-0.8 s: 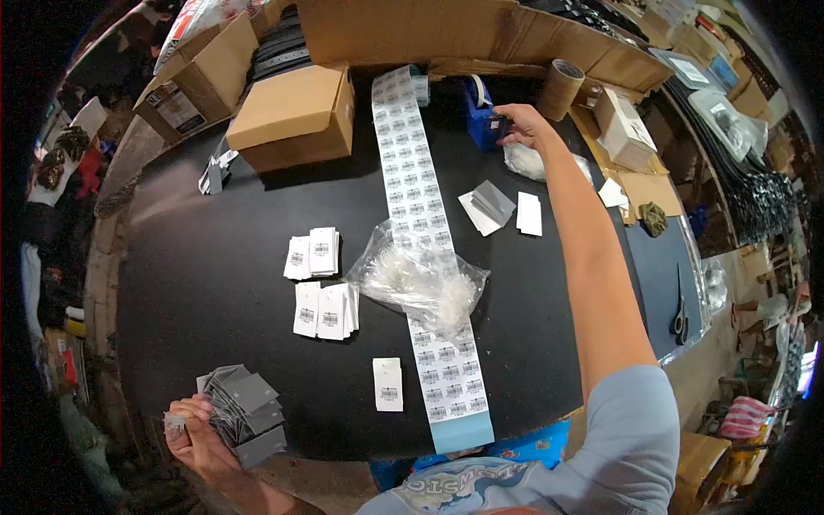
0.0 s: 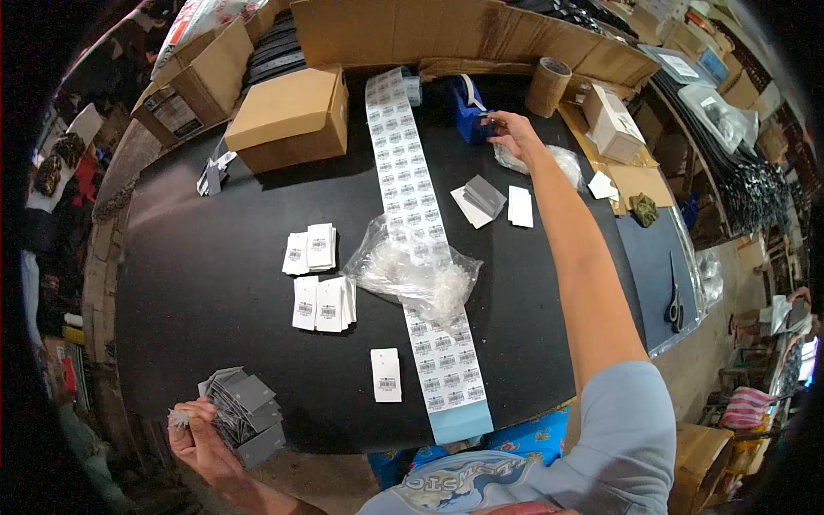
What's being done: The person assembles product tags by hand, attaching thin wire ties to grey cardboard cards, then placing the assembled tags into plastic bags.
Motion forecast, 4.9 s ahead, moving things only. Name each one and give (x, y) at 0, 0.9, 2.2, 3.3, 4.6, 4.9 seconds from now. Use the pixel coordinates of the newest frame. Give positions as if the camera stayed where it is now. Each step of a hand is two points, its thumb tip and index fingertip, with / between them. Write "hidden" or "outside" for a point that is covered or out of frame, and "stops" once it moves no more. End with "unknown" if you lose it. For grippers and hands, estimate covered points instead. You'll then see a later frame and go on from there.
bundle of grey tags with ties: (239, 413) (237, 415) (263, 402) (654, 371) (639, 380) (637, 386)
left hand: (191, 412)/(203, 420) (193, 414)/(201, 419) (218, 394)/(224, 392) (665, 330)/(665, 317) (670, 333)/(668, 323) (671, 339)/(667, 328)
right hand: (491, 112)/(488, 115) (487, 116)/(482, 118) (502, 165)/(498, 164) (683, 333)/(740, 286) (679, 336)/(680, 308) (680, 337)/(682, 331)

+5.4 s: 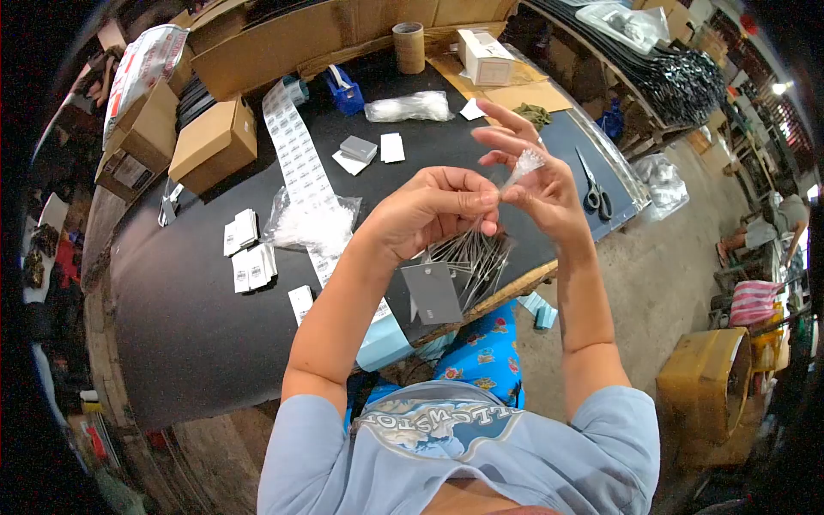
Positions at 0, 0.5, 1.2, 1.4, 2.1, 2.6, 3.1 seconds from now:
bundle of grey tags with ties: (463, 260) (466, 240) (465, 207) (461, 207) (190, 258) (151, 296) (168, 229)
left hand: (486, 196)/(491, 200) (493, 197)/(492, 192) (472, 168)/(473, 165) (466, 171)/(466, 164) (170, 233)/(170, 230) (129, 270)/(128, 272) (153, 213)/(146, 215)
right hand: (505, 194)/(488, 145) (499, 185)/(509, 178) (488, 163)/(484, 154) (477, 161)/(480, 157) (470, 214)/(478, 189) (470, 219)/(477, 201) (469, 216)/(474, 196)

